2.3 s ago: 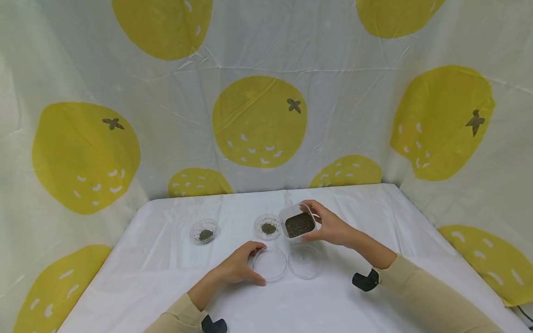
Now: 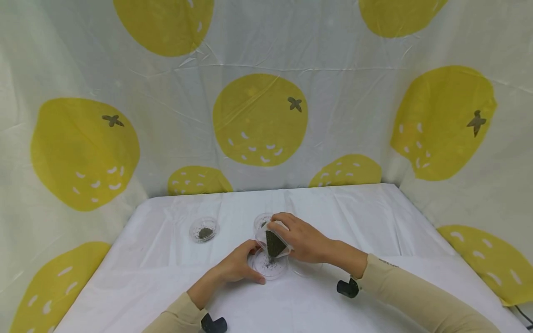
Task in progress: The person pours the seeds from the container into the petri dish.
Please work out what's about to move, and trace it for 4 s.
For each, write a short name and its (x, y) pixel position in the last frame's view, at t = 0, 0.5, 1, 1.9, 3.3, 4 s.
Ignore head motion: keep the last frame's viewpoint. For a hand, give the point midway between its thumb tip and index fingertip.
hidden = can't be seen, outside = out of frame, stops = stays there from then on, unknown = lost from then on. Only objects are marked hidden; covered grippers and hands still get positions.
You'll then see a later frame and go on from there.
clear square plastic container of seeds: (277, 240) (277, 241) (277, 241) (277, 229) (338, 211) (348, 215)
right hand: (282, 240) (283, 240) (282, 240) (284, 228) (346, 207) (359, 213)

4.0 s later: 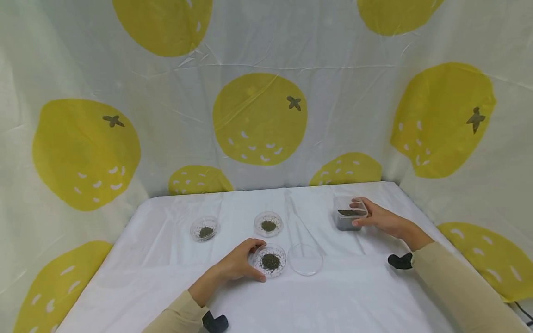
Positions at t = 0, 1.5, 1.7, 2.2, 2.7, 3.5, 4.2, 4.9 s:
clear round petri dish lid: (306, 259) (306, 259) (306, 259) (306, 259) (305, 259) (304, 253) (285, 253) (270, 259)
right hand: (359, 211) (349, 198) (337, 207) (319, 242) (311, 261) (306, 251) (290, 251) (281, 256)

